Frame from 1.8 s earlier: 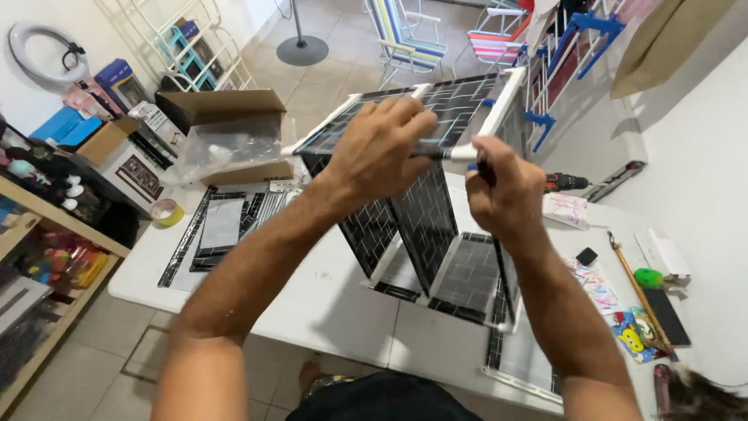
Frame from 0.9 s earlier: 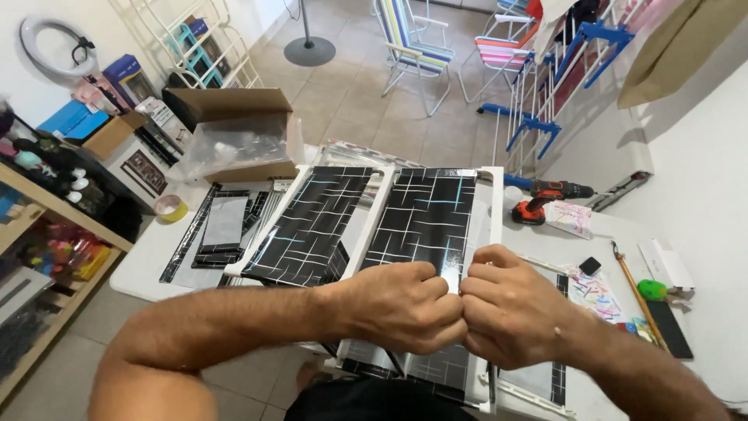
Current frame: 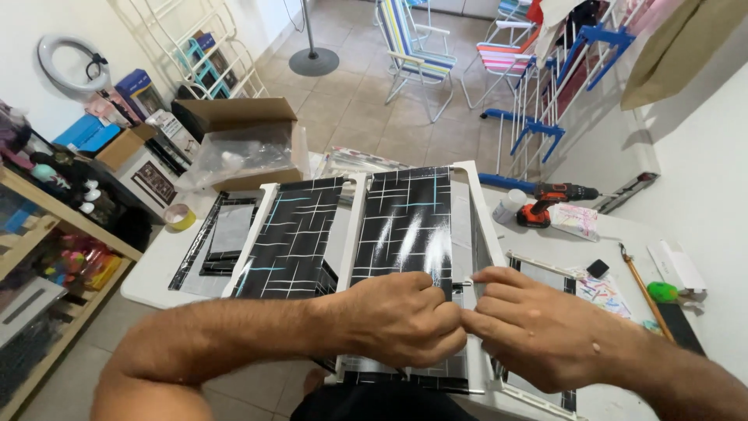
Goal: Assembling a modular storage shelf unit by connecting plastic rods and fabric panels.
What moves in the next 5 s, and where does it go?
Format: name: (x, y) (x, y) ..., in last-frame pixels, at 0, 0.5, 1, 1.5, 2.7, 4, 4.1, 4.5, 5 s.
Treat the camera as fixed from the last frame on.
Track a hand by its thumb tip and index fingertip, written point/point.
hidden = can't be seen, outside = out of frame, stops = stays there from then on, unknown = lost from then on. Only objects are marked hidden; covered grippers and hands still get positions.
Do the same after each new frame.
black fabric shelf unit with white frame: (356, 269) (371, 290) (379, 270) (359, 260) (351, 267) (345, 253) (347, 252) (350, 247) (343, 244)
long fabric shelf tier with white end brackets: (483, 257) (481, 302) (489, 247) (475, 251) (464, 259) (456, 253) (457, 253) (470, 243) (466, 235)
small black patterned fabric panel: (406, 234) (415, 272) (428, 314) (416, 344) (404, 362) (397, 359) (398, 358) (410, 361) hidden
small black patterned fabric panel: (436, 302) (438, 240) (440, 186) (421, 184) (411, 191) (403, 181) (406, 180) (424, 171) (416, 166)
left hand: (454, 316)/(429, 330) (449, 415)/(430, 390) (443, 256)/(433, 248) (446, 309)/(418, 308) (442, 330)/(423, 326) (437, 334)/(414, 324) (437, 333)/(416, 321) (431, 330)/(408, 326) (443, 342)/(410, 332)
right hand: (488, 336)/(464, 331) (459, 213)/(462, 223) (445, 254)/(447, 242) (454, 312)/(469, 313) (457, 334)/(473, 334) (447, 328)/(453, 336) (445, 326)/(458, 334) (433, 340)/(461, 334) (439, 338)/(464, 337)

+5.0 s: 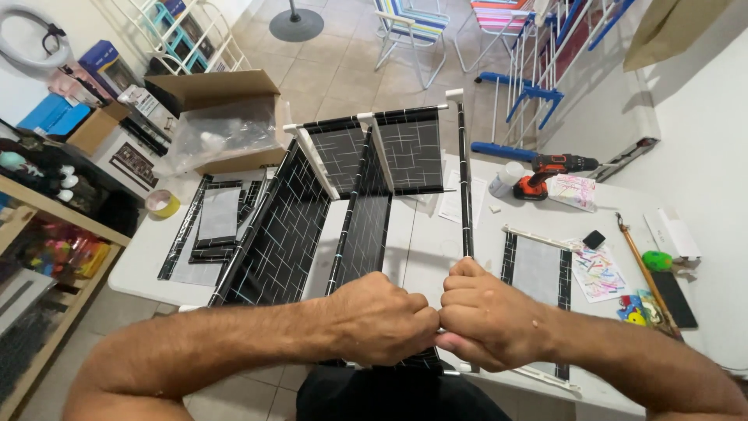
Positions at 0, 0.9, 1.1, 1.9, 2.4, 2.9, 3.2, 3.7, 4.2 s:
black fabric shelf unit with white frame: (333, 240) (324, 244) (327, 237) (316, 267) (325, 273) (342, 272) (301, 294) (110, 349) outside
long fabric shelf tier with white end brackets: (465, 222) (484, 230) (512, 200) (555, 291) (529, 305) (540, 301) stops
small black patterned fabric panel: hidden hidden hidden (368, 325) (374, 318) (392, 312) (381, 318) (230, 330) (114, 315)
small black patterned fabric panel: (410, 151) (407, 156) (414, 147) (399, 183) (404, 189) (404, 203) (352, 206) (128, 228) outside
short metal rod: hidden hidden hidden (364, 261) (378, 251) (397, 253) (379, 251) (214, 273) (37, 289)
short metal rod: hidden hidden hidden (406, 363) (406, 359) (412, 365) (403, 378) (232, 401) outside
short metal rod: (423, 192) (420, 197) (426, 188) (409, 222) (413, 229) (330, 243) (277, 252) (185, 268) hidden
short metal rod: (415, 110) (411, 115) (418, 108) (378, 156) (384, 163) (296, 176) (241, 184) (143, 199) outside
left hand: (443, 339)/(409, 327) (443, 344)/(406, 329) (439, 346)/(409, 330) (364, 272)/(340, 274) (376, 265)/(372, 253) (323, 268)/(309, 255) (287, 282)/(256, 288) (99, 351)/(35, 383) outside
right hand: (440, 340)/(465, 335) (438, 341)/(469, 338) (434, 351)/(468, 340) (631, 320)/(642, 309) (563, 373)/(575, 362) (412, 308)/(425, 318) (399, 304)/(416, 312) (251, 311)/(279, 312) (133, 290)/(154, 296)

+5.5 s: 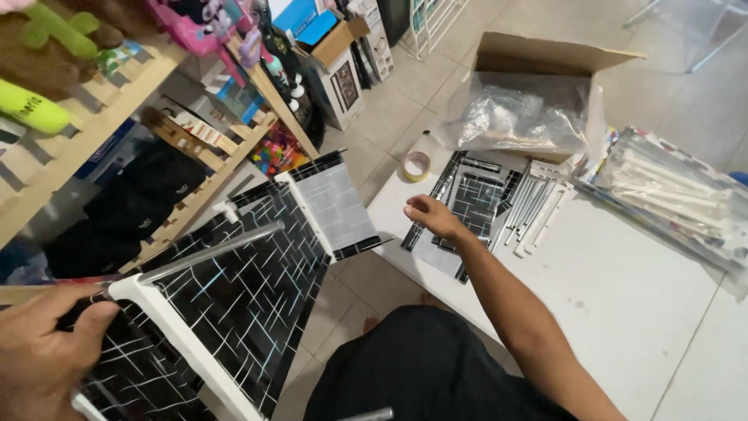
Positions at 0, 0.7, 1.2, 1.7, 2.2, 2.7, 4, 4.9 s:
black fabric shelf unit with white frame: (216, 310) (180, 334) (195, 289) (235, 265) (208, 286) (178, 322) (347, 204) (356, 228)
small black patterned fabric panel: (337, 206) (354, 234) (440, 207) (470, 204) stops
short metal rod: (213, 251) (199, 266) (217, 238) (255, 209) (314, 226) (321, 286) (507, 196) (497, 189)
short metal rod: (368, 416) hidden hidden hidden (322, 368) outside (575, 365) (541, 332)
short metal rod: (365, 247) (352, 297) (327, 261) (346, 260) hidden hidden (490, 144) hidden
short metal rod: (318, 161) (315, 198) (289, 176) (314, 178) (278, 168) (269, 184) outside (456, 105)
left hand: (120, 298)/(107, 288) (66, 306)/(66, 332) (108, 273)/(104, 312) (153, 236)/(152, 267) (220, 252)/(188, 269) (247, 313)/(235, 299) (407, 237)/(347, 247) (414, 210)/(373, 216)
right hand: (405, 209)/(407, 202) (371, 236)/(377, 245) (459, 210)/(460, 220) (460, 182)/(465, 175) (254, 245)/(270, 240) (258, 318)/(263, 298) (430, 251)/(469, 203) (490, 197)/(495, 176)

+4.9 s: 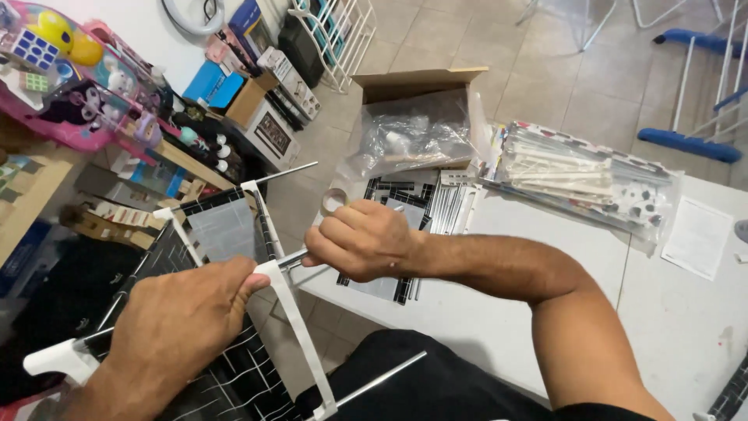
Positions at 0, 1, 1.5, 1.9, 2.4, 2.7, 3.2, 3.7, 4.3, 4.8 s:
black fabric shelf unit with white frame: (205, 316) (203, 367) outside outside outside (81, 404) (147, 345) (119, 377) outside outside
short metal rod: (333, 243) (436, 224) stops
short metal rod: (380, 379) (347, 389) (237, 418) (210, 398) (219, 305) (473, 278) (432, 249) stops
short metal rod: hidden (311, 313) (213, 377) outside outside (264, 419) (327, 363) (327, 361) (242, 390) (223, 413)
short metal rod: (286, 172) (256, 248) (153, 300) (149, 358) outside (220, 338) (280, 288) (264, 318) outside outside
left hand: (264, 281)/(228, 295) (156, 305)/(162, 305) (49, 351)/(1, 320) outside/(127, 418) (73, 375)/(68, 361) outside (38, 300)/(30, 286) (21, 277)/(10, 272) outside/(136, 394) outside
right hand: (302, 264)/(320, 235) (403, 245)/(393, 235) outside/(241, 416) outside/(197, 413) (193, 317)/(211, 315) (466, 279)/(467, 270) (425, 257)/(435, 243) (306, 368)/(323, 357) outside/(238, 405) outside

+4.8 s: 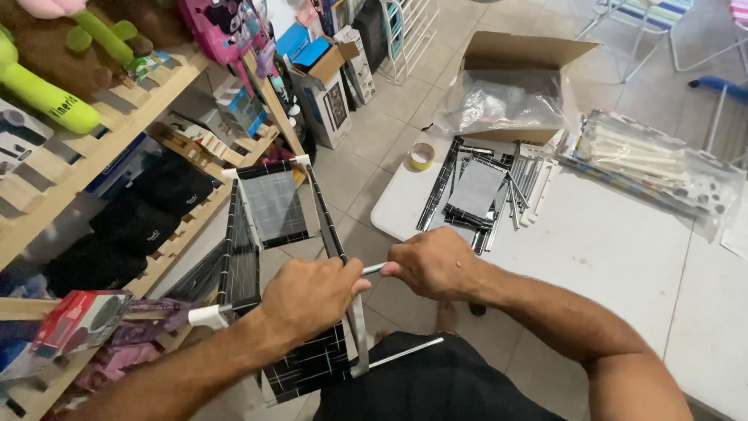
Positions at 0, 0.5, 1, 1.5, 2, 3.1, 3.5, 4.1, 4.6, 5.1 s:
black fabric shelf unit with white frame: (280, 281) (321, 244) (355, 222) (376, 198) (337, 198) (306, 242) (295, 241) (287, 243) (294, 236) (364, 226)
short metal rod: (397, 265) (439, 230) (446, 195) (470, 189) (534, 191) (507, 228) stops
short metal rod: (406, 352) (430, 316) (455, 284) (470, 269) (444, 235) (424, 258) (407, 256) (401, 228) (509, 299) (492, 230)
left hand: (362, 284)/(346, 277) (411, 237)/(396, 236) (433, 184)/(411, 195) (461, 171)/(437, 182) (393, 140)/(365, 158) (323, 169)/(315, 155) (383, 264)/(368, 246) (351, 233)/(334, 231) (258, 214)/(255, 214) (352, 238)/(341, 227)
right hand: (381, 273)/(403, 267) (428, 220)/(452, 247) (442, 196)/(454, 197) (468, 187)/(482, 193) (541, 177)/(544, 185) (399, 277)/(416, 270) (381, 263)/(395, 262) (400, 229)/(408, 222) (511, 295)/(504, 296) (483, 243)/(481, 243)

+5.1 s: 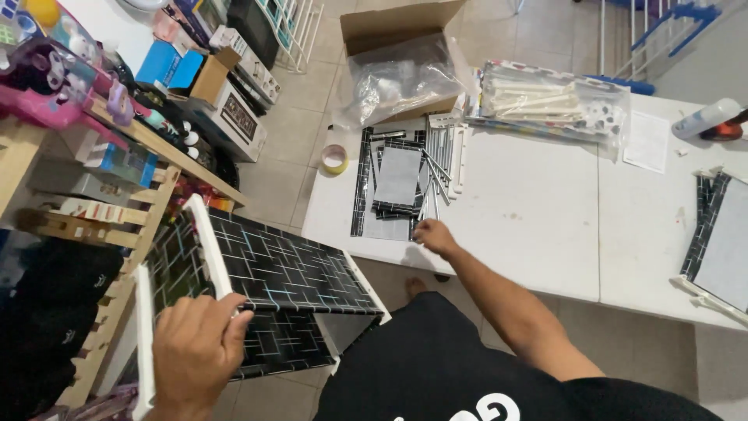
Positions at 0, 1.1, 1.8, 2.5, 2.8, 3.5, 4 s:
black fabric shelf unit with white frame: (263, 292) (564, 202) (596, 149) (600, 142) (605, 145) (593, 160) (592, 181)
left hand: (250, 315)/(239, 302) (665, 283)/(650, 290) (632, 220)/(633, 214) (614, 217)/(614, 210) (619, 212)/(609, 211) (623, 235)/(616, 224) (637, 141)/(620, 126)
right hand: (416, 233)/(415, 232) (556, 261)/(551, 260) (643, 222)/(651, 203) (634, 215)/(644, 216) (633, 215)/(634, 218) (651, 99)/(636, 112) (652, 132)/(649, 148)

